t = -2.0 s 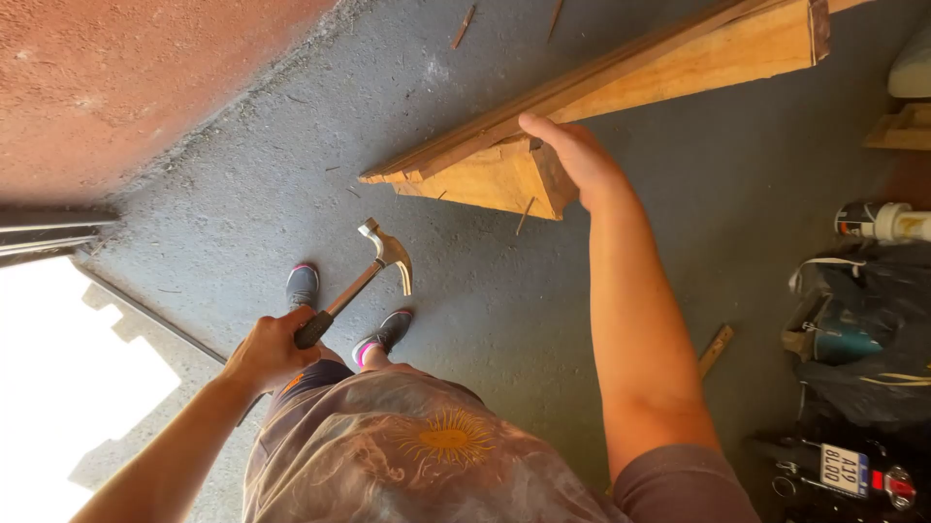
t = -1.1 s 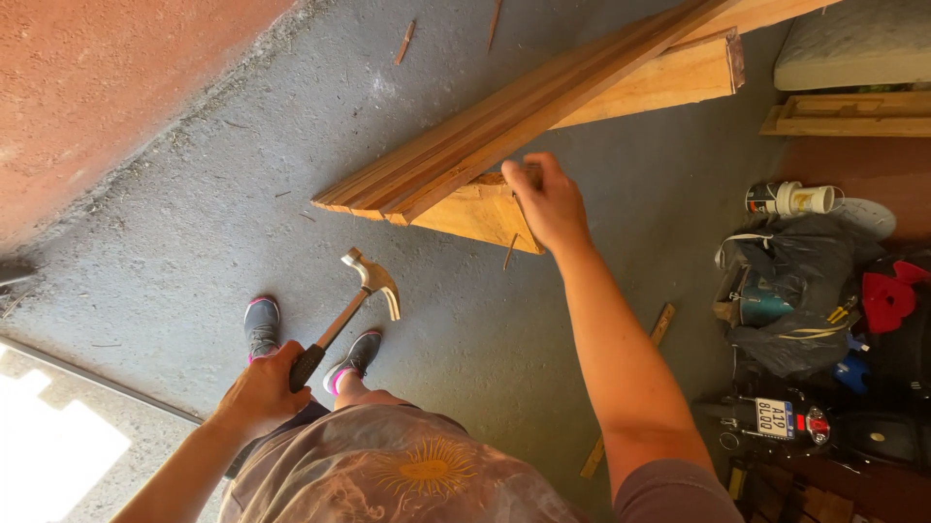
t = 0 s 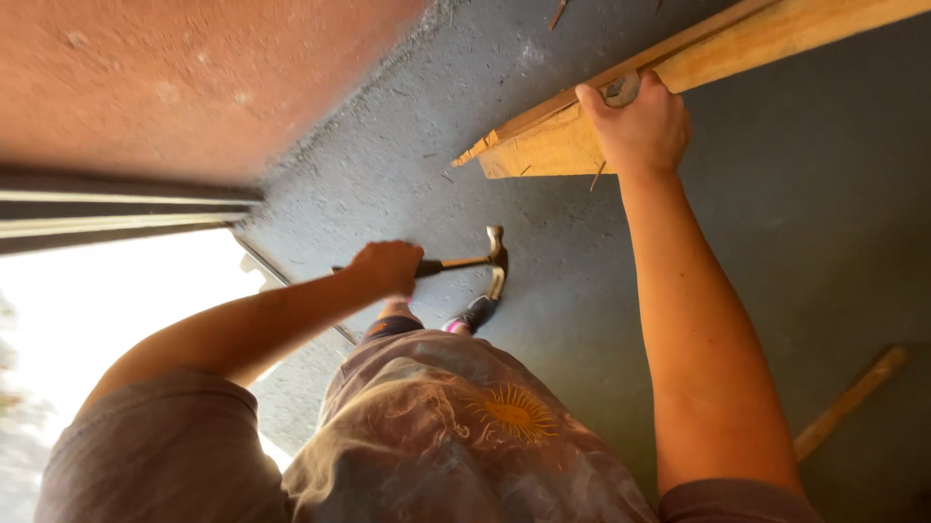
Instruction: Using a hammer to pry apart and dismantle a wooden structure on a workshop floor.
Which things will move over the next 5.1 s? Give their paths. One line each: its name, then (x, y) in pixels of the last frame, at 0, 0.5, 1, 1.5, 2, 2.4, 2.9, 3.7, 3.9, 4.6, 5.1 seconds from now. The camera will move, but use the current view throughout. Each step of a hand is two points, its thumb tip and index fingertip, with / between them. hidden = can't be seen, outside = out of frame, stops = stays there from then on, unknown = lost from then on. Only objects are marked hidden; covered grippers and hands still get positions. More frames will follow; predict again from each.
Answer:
claw hammer with black grip: (441, 266) (486, 242) (493, 304) (453, 191) (475, 266) (468, 251) (445, 278) (596, 269) (712, 270) outside outside
wooden pallet of planks and beams: (698, 55) (659, 73) (649, 78) (666, 64) (692, 61) (711, 56) (737, 44) (683, 37) stops
left hand: (406, 291)/(410, 270) (477, 261)/(447, 257) (474, 314)/(450, 287) (451, 207)/(415, 208) (462, 284)/(434, 271) (452, 267)/(423, 250) (427, 304)/(418, 299) (577, 330)/(572, 318) (685, 323)/(665, 315) (926, 170)/(901, 153) outside
right hand: (585, 90)/(626, 111) (580, 88)/(619, 97) (579, 90)/(621, 98) (592, 87)/(629, 99) (590, 97)/(627, 102) (597, 104)/(635, 109) (608, 110)/(643, 107) (700, 254)/(693, 258) (762, 282)/(751, 287) (845, 159)/(819, 174) outside

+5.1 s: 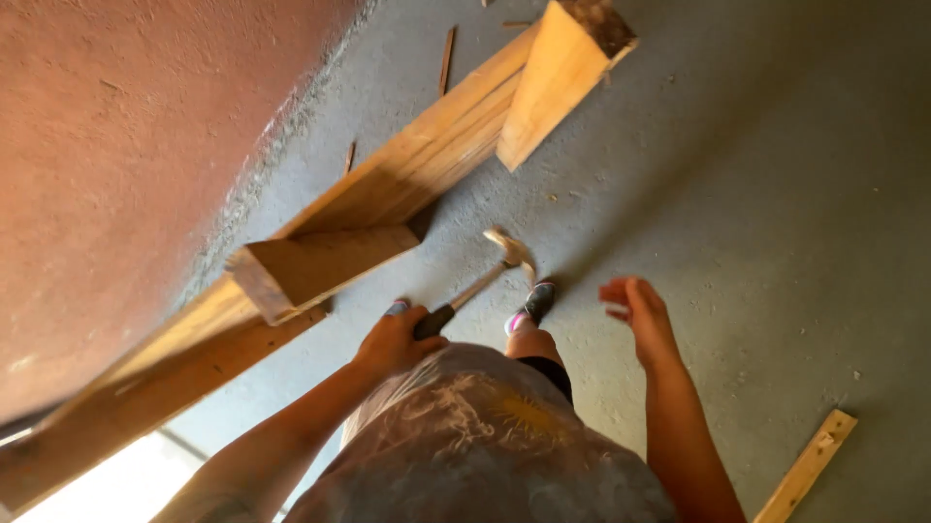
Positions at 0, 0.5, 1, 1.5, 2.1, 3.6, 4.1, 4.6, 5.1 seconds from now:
claw hammer with black grip: (465, 296) (432, 295) (471, 308) (567, 292) (602, 277) (786, 57) (806, 65) outside outside
wooden pallet of planks and beams: (342, 240) (342, 240) (395, 92) (396, 56) (406, 60) (564, 45) (559, 39) (554, 33) (547, 48)
left hand: (445, 343)/(431, 327) (448, 321)/(428, 333) (496, 322)/(486, 344) (599, 293)/(601, 314) (638, 274)/(642, 296) (821, 12)/(803, 28) (819, 10)/(814, 31) outside outside
right hand: (635, 279)/(616, 282) (644, 39)/(632, 43) outside outside outside (573, 53)/(533, 64) unknown

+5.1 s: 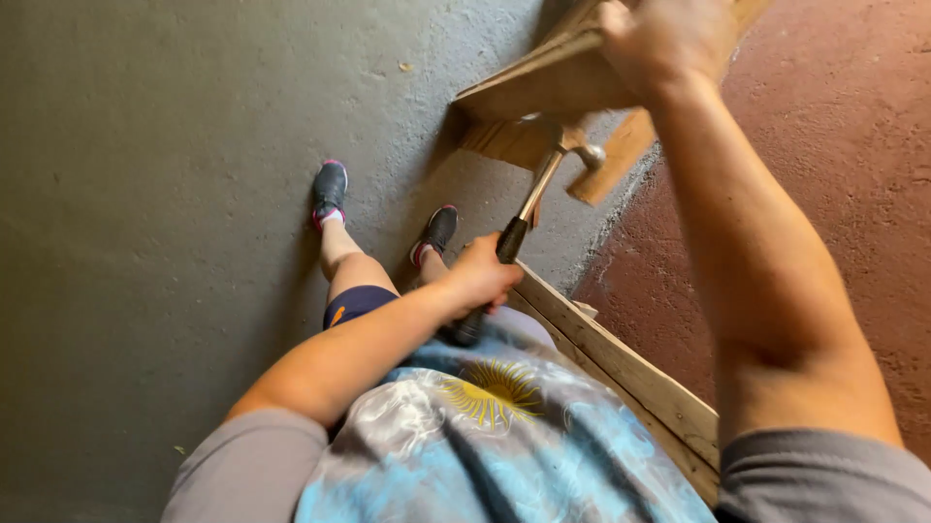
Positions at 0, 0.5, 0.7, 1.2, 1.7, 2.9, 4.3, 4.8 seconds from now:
claw hammer with black grip: (522, 218) (514, 212) (509, 203) (444, 217) outside outside outside outside
wooden pallet of planks and beams: (575, 80) (580, 74) (608, 54) outside outside outside outside outside
left hand: (519, 275)/(514, 259) (509, 270)/(507, 250) (498, 261)/(499, 245) (450, 283)/(445, 268) outside outside outside outside
right hand: outside/(643, 15) (634, 6)/(665, 30) (632, 11)/(647, 6) (609, 22)/(626, 13) (597, 53)/(651, 48) (600, 65)/(620, 54) (591, 65)/(630, 45) (588, 70)/(628, 44)

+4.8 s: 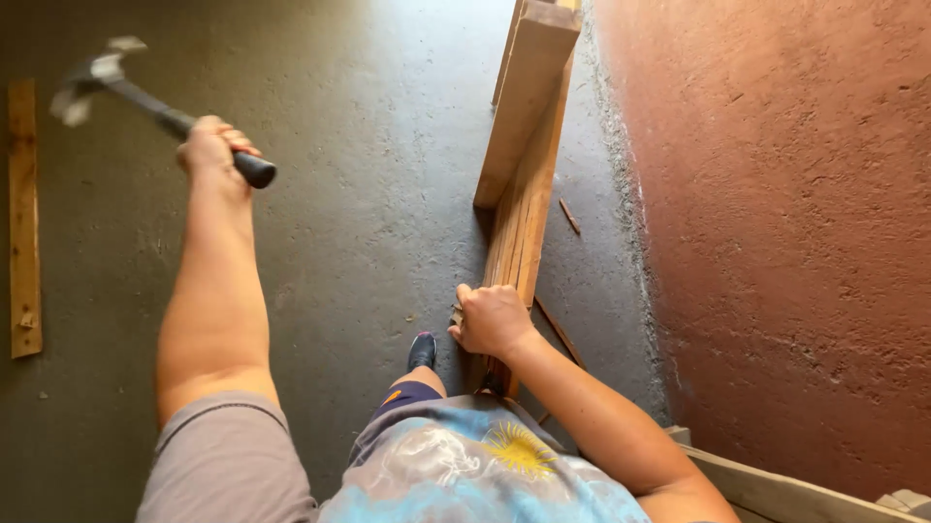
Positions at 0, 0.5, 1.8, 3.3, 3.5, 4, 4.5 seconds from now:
claw hammer with black grip: (163, 115) (417, 145) (518, 164) (512, 167) (421, 151) (300, 305) (380, 225)
wooden pallet of planks and beams: (531, 145) (530, 132) (530, 139) (545, 122) (557, 131) (533, 142) (492, 139)
left hand: (236, 125)/(226, 136) (427, 184)/(421, 192) (515, 193)/(506, 195) (518, 213)/(516, 213) (425, 198)/(422, 201) (321, 322)/(320, 326) (373, 290)/(364, 281)
right hand: (456, 335)/(471, 306) (449, 336)/(457, 309) (454, 333)/(465, 313) (473, 323)/(481, 302) (491, 329)/(504, 301) (467, 342)/(480, 313) (470, 299)/(490, 273)

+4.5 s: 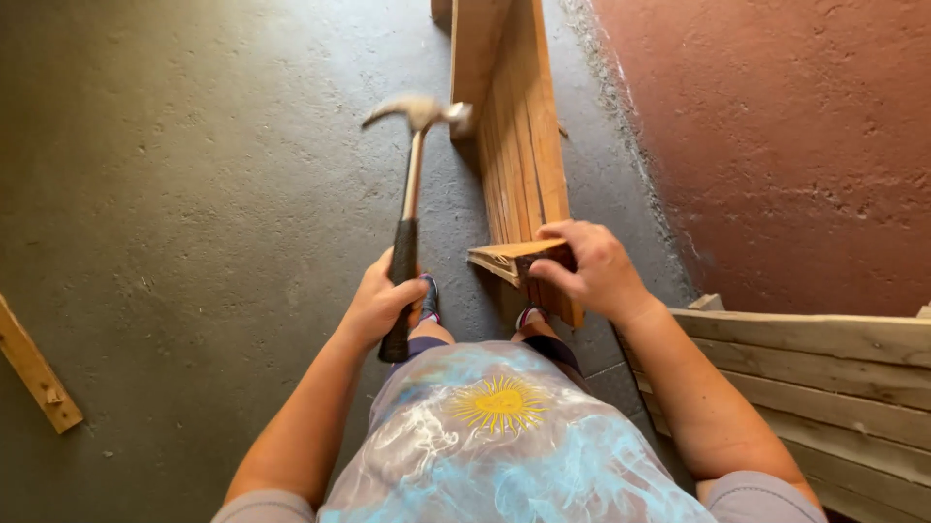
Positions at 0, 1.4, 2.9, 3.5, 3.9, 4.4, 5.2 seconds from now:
claw hammer with black grip: (409, 215) outside (574, 11) outside outside outside outside
wooden pallet of planks and beams: (506, 80) (542, 28) (533, 12) outside outside outside outside
left hand: (427, 285)/(414, 280) (553, 236)/(528, 257) (526, 267)/(536, 283) outside outside outside outside
right hand: (532, 265)/(543, 231) (637, 38)/(654, 37) (602, 49)/(615, 44) (592, 35)/(600, 21) (590, 21)/(601, 8) (588, 19)/(597, 4) (592, 11)/outside

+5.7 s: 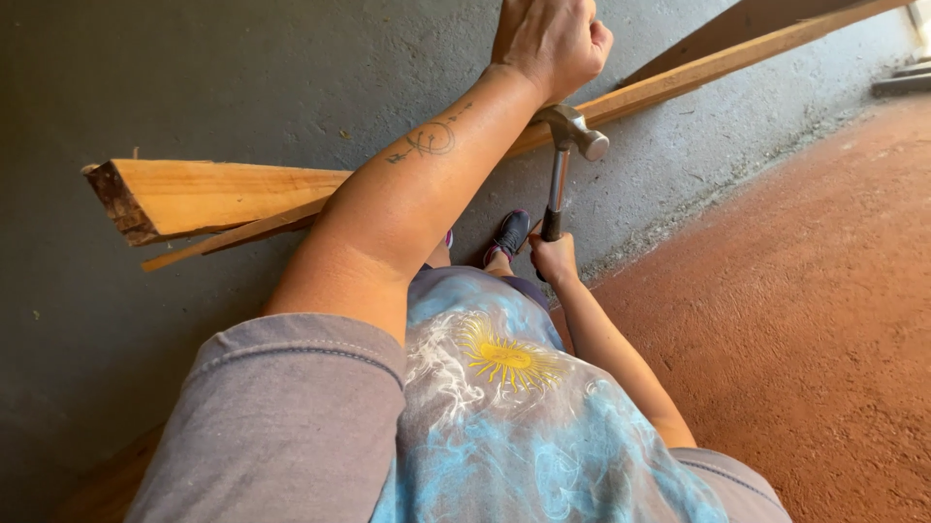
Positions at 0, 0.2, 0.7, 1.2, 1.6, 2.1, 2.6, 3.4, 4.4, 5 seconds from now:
claw hammer with black grip: (557, 192) (560, 193) (566, 202) (558, 201) (551, 198) (519, 192) (515, 194) (513, 187) (490, 169) (480, 182)
wooden pallet of planks and beams: (524, 137) (532, 139) (524, 157) (523, 154) (520, 151) (541, 172) (560, 181) (563, 169) (569, 151) (579, 156)
left hand: (592, 23)/(570, 48) (596, 38)/(571, 61) (597, 46)/(575, 65) (591, 39)/(569, 55) (593, 37)/(571, 57) (572, 45)/(541, 64) (555, 26)/(534, 49) (558, 22)/(534, 43) outside/(535, 27) (560, 24)/(542, 54)
right hand: (532, 242)/(545, 250) (535, 232)/(544, 240) (557, 231)/(565, 246) (547, 247)/(558, 257) (541, 245)/(548, 255) (521, 237)/(532, 244) (519, 257)/(513, 261) (521, 247)/(514, 252) (504, 209)/(507, 224) (496, 206)/(504, 218)

